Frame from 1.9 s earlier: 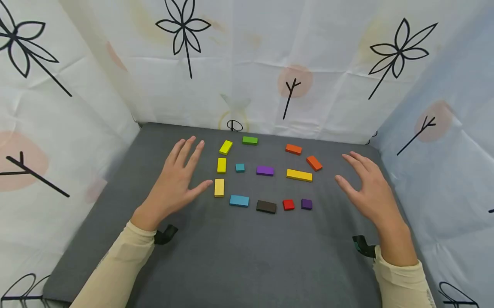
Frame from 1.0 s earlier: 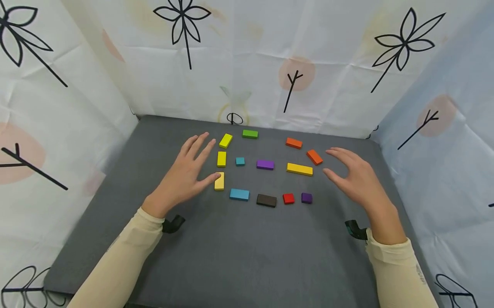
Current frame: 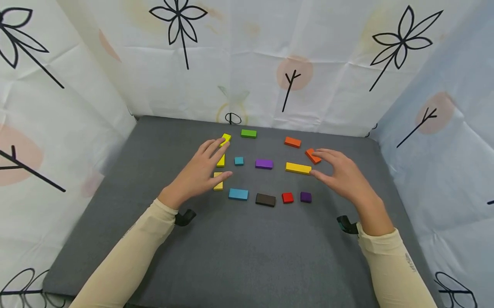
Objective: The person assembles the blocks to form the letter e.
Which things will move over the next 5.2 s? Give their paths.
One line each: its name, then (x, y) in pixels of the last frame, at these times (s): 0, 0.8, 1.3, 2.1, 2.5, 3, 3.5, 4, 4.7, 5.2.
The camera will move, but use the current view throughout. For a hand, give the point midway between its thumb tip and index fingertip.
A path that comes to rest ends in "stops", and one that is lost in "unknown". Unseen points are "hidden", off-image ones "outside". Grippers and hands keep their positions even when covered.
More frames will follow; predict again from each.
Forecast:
left hand: (228, 159) (245, 159) (252, 157) (262, 160) (263, 159) (264, 162) (265, 162) (267, 163) (266, 162) (266, 167)
right hand: (313, 165) (305, 165) (303, 166) (300, 167) (299, 165) stops

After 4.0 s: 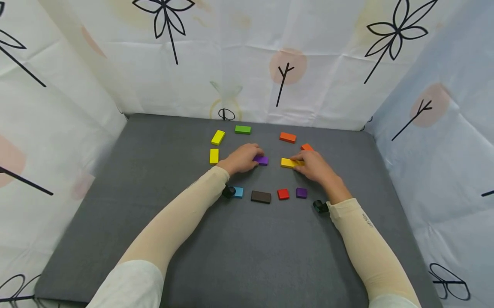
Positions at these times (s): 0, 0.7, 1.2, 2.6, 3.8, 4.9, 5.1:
long yellow block: (293, 163) (291, 164) (291, 164) (284, 158) (277, 159) stops
right hand: (292, 163) (291, 163) (291, 163) (283, 157) (277, 159) stops

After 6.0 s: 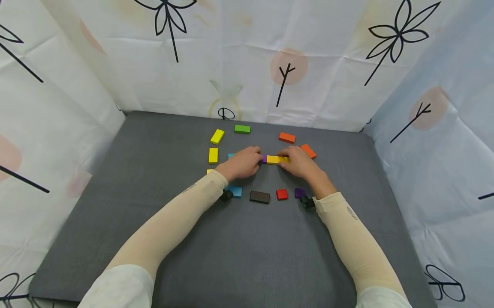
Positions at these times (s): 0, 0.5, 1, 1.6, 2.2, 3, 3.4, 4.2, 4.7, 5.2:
small teal square block: (231, 156) (231, 156) (231, 156) (233, 157) (234, 157) (237, 156) (239, 155) (246, 156) stops
left hand: (260, 163) (256, 152) (236, 151) (234, 155) (234, 158) (236, 155) (239, 154) (246, 154) stops
right hand: (277, 159) (276, 156) (270, 160) (268, 165) stops

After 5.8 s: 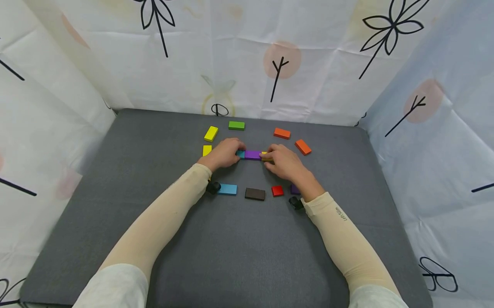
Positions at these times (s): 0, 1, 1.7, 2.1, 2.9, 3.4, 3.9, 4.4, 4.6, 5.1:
left hand: (242, 154) (243, 148) (266, 164) (267, 166) stops
right hand: (262, 162) (263, 158) (284, 145) (294, 143) (305, 141) (304, 143) stops

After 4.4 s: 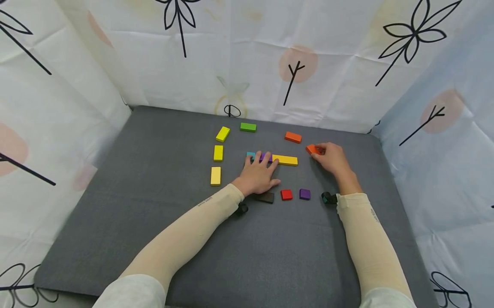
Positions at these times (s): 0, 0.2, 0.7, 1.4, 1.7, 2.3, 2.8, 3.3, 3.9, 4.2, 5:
orange rectangular block: (313, 150) (313, 150) (312, 150) (311, 149) (308, 149) (303, 147) (299, 147) (296, 147) (294, 148) stops
right hand: (314, 150) (314, 150) (314, 150) (312, 150) (309, 150) (304, 148) (299, 147) (297, 148) (295, 149) stops

